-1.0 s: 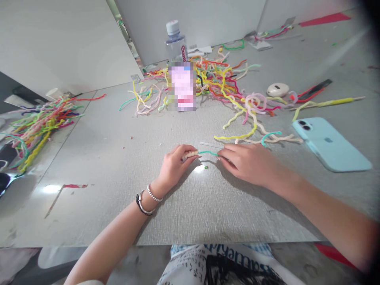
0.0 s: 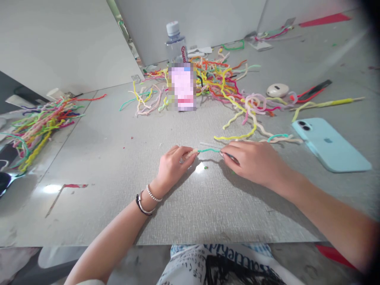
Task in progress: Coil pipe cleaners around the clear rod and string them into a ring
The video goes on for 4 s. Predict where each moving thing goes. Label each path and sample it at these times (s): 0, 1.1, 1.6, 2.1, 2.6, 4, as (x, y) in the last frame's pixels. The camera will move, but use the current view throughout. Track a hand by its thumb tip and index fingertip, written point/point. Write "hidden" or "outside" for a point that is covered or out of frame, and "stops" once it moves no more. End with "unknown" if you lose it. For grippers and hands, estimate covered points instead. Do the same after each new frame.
green pipe cleaner with cream and blue coils: (204, 150) (207, 160) (207, 159) (207, 160) (205, 155) (206, 161)
left hand: (196, 155)/(192, 153) (204, 165)/(202, 160) (203, 164)/(204, 159) (203, 165)/(203, 160) (199, 160)/(199, 155) (204, 167)/(202, 162)
right hand: (225, 153)/(226, 157) (216, 161)/(216, 160) (217, 160)/(219, 163) (217, 160)/(220, 164) (214, 162)/(211, 155) (215, 158)/(217, 163)

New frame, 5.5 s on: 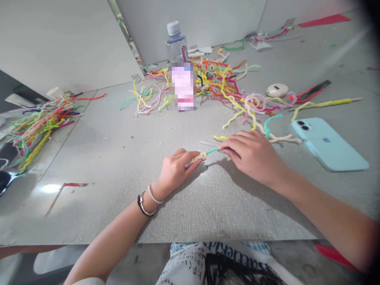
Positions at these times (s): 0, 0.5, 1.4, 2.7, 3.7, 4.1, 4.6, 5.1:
right hand: (224, 147)/(222, 152) (216, 157)/(215, 161) (222, 149)/(220, 151) (219, 152)/(216, 151) (218, 156)/(218, 159) (217, 157)/(217, 160) (221, 151)/(220, 154) (221, 154)/(220, 157)

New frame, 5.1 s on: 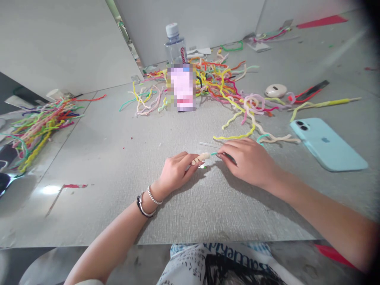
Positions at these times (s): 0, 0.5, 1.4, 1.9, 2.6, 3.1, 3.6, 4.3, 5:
green pipe cleaner with cream and blue coils: (205, 156) (205, 156) (206, 159) (205, 156) (206, 156) (204, 154) (208, 160) (208, 162) (212, 148)
left hand: (201, 164)/(200, 160) (201, 164)/(199, 160) (203, 165)/(200, 160) (201, 162)/(200, 158) (198, 159)/(197, 157) (200, 161)/(200, 154) (205, 167)/(204, 163) (204, 167)/(203, 164) (197, 156)/(193, 160)
right hand: (220, 154)/(220, 158) (219, 155)/(218, 158) (214, 161)/(214, 161) (216, 158)/(217, 161) (212, 162)/(212, 154) (214, 158)/(214, 155) (216, 158)/(214, 156) (213, 165)/(213, 163) (218, 152)/(217, 147)

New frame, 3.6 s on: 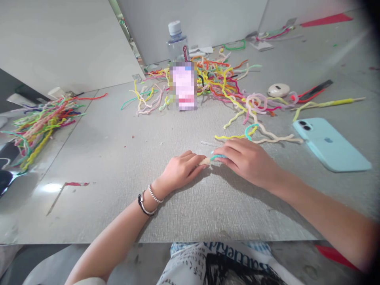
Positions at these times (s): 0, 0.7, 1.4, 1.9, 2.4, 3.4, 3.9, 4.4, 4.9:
green pipe cleaner with cream and blue coils: (210, 159) (210, 161) (213, 147) (209, 164) (214, 154) (200, 133) (193, 159) (193, 164) (198, 165)
left hand: (206, 167)/(205, 163) (205, 166)/(204, 164) (198, 156)/(194, 159) (207, 168)/(199, 172) (194, 156)/(196, 161) (202, 168)/(204, 172) (210, 173)/(206, 187) (210, 176)/(206, 179) (213, 171)/(205, 156)
right hand: (217, 157)/(215, 155) (215, 164)/(215, 163) (220, 151)/(219, 146) (212, 165)/(211, 164) (214, 158)/(214, 146) (222, 150)/(215, 158) (210, 168)/(204, 177) (209, 167)/(205, 169) (213, 164)/(213, 169)

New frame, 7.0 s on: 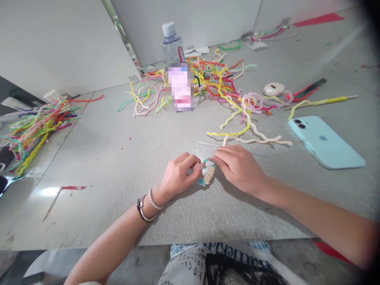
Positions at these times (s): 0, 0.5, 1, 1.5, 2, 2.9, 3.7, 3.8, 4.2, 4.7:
green pipe cleaner with cream and blue coils: (206, 174) (207, 173) (209, 165) (207, 157) (199, 149) (192, 160) (201, 148) (202, 148) (201, 152) (200, 153)
left hand: (201, 164)/(199, 169) (200, 164)/(198, 169) (198, 163)/(196, 169) (205, 165)/(202, 158) (197, 153)/(196, 155) (208, 168)/(203, 162) (196, 153)/(200, 153) (190, 148)/(199, 153) (192, 147)/(197, 158) (198, 155)/(197, 156)
right hand: (211, 157)/(217, 167) (211, 156)/(218, 165) (217, 148)/(224, 160) (220, 145)/(228, 158) (216, 151)/(224, 161) (211, 160)/(219, 171) (220, 148)/(229, 162) (220, 148)/(229, 161) (218, 152)/(228, 165) (217, 155)/(223, 167)

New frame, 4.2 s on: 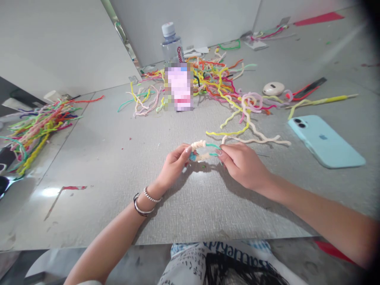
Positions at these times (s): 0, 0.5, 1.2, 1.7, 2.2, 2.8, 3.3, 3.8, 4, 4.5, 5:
green pipe cleaner with cream and blue coils: (201, 151) (200, 153) (203, 154) (202, 155) (202, 156) (202, 156) (198, 157) (196, 155) (195, 149) (190, 160) (186, 155)
left hand: (191, 147)/(197, 158) (198, 155)/(197, 155) (201, 158)/(201, 162) (200, 156)/(200, 159) (199, 156)/(201, 160) (199, 156)/(199, 161) (210, 173)/(206, 166) (207, 163)/(202, 161) (204, 159)/(199, 155) (217, 171)/(218, 170) (205, 156)/(199, 167)
right hand: (217, 152)/(227, 165) (217, 155)/(223, 167) (221, 150)/(229, 161) (217, 156)/(223, 167) (217, 158)/(223, 168) (217, 157)/(224, 168) (215, 155)/(225, 168) (213, 155)/(223, 168) (210, 159)/(215, 173) (204, 172)/(210, 188) (202, 167)/(213, 182)

